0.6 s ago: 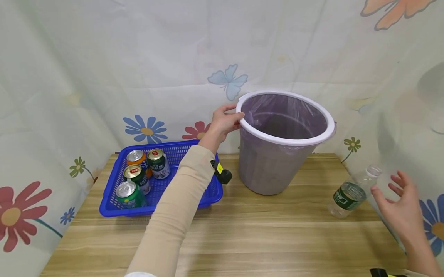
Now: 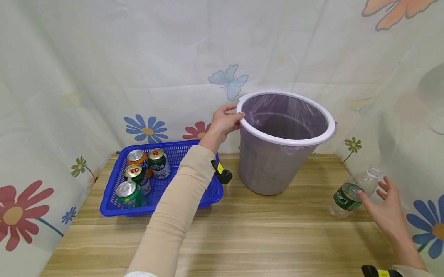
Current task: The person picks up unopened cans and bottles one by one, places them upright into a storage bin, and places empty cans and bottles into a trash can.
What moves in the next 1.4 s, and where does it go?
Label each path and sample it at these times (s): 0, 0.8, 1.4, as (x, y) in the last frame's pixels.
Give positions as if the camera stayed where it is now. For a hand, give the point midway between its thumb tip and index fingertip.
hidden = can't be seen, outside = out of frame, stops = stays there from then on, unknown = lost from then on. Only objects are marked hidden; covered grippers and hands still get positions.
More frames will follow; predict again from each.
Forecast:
right hand: (372, 183) (363, 181) (359, 182)

